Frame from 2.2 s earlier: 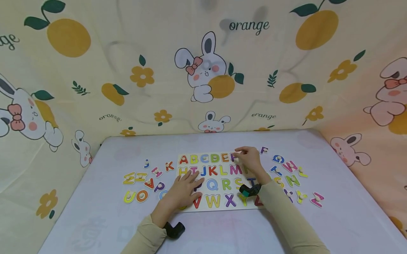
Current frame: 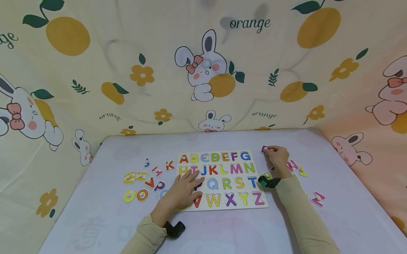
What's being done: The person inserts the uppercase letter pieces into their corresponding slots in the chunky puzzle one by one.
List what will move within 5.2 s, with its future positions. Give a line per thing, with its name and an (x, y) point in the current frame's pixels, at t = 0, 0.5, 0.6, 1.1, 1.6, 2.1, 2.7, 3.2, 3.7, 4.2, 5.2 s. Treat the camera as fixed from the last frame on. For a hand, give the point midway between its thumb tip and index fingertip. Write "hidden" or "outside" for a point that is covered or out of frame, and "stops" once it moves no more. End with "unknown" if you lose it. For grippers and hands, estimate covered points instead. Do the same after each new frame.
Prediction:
purple letter F piece: (264, 149) (257, 149) (255, 150) (245, 153) (240, 154) (234, 156) stops
right hand: (270, 148) (262, 148) (260, 149) (251, 151) (245, 153) (239, 154) (238, 155) (242, 153) (255, 149) (271, 149) (284, 155)

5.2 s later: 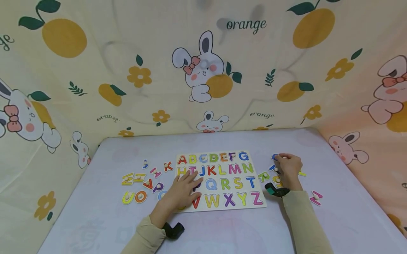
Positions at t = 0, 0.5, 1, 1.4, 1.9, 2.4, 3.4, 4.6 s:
blue letter G piece: (276, 157) (276, 157) (276, 156) (274, 154) (267, 153) (259, 153) (243, 156) (243, 155)
right hand: (282, 155) (282, 156) (282, 155) (280, 152) (272, 151) (264, 151) (248, 154) (247, 154)

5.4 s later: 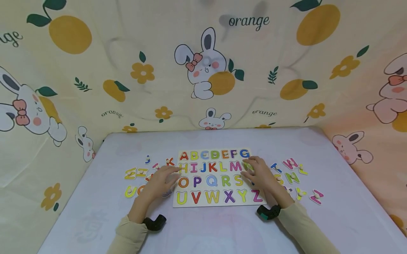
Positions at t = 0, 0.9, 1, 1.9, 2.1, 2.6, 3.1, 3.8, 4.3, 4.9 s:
yellow letter H piece: (142, 173) (141, 173) (142, 173) (143, 172) (145, 171) (155, 169) (165, 166) (179, 167) (183, 167) (183, 167)
left hand: (184, 174) (144, 173) (143, 173) (145, 172) (147, 171) (157, 170) (168, 169) (182, 168) (186, 168) (187, 168)

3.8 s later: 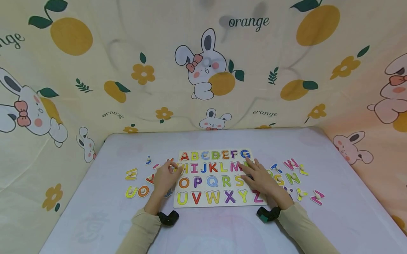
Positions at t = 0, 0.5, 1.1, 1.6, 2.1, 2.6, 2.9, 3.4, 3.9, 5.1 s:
pink letter I piece: (156, 167) (156, 167) (156, 167) (156, 167) (157, 168) (158, 169) (158, 169) (158, 168) (161, 168) (173, 165)
left hand: (183, 168) (187, 168) (188, 168) (187, 168) (178, 166) (166, 164) (162, 165) (162, 167) (163, 167) (175, 167)

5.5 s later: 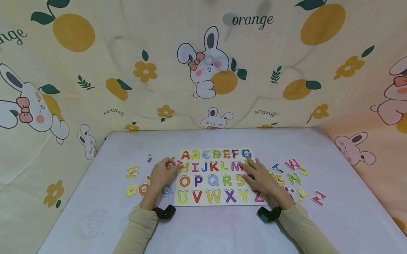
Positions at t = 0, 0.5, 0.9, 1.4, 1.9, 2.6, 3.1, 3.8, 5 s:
pink letter I piece: (179, 164) (187, 164) (193, 166) stops
left hand: (181, 166) (189, 166) (195, 167) (197, 167) (199, 168) (190, 162) (172, 157) (154, 157) (153, 158)

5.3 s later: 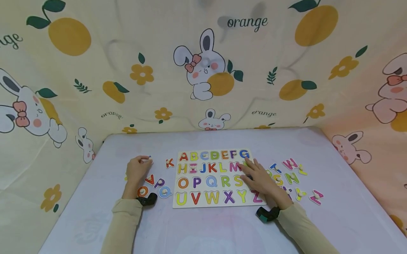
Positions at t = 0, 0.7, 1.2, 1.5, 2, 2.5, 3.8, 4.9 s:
blue letter J piece: (150, 159) (165, 157) (182, 158) (189, 160) (199, 165) (203, 167) stops
left hand: (154, 159) (170, 158) (187, 160) (194, 161) (203, 165) (207, 168) (203, 164) (174, 158)

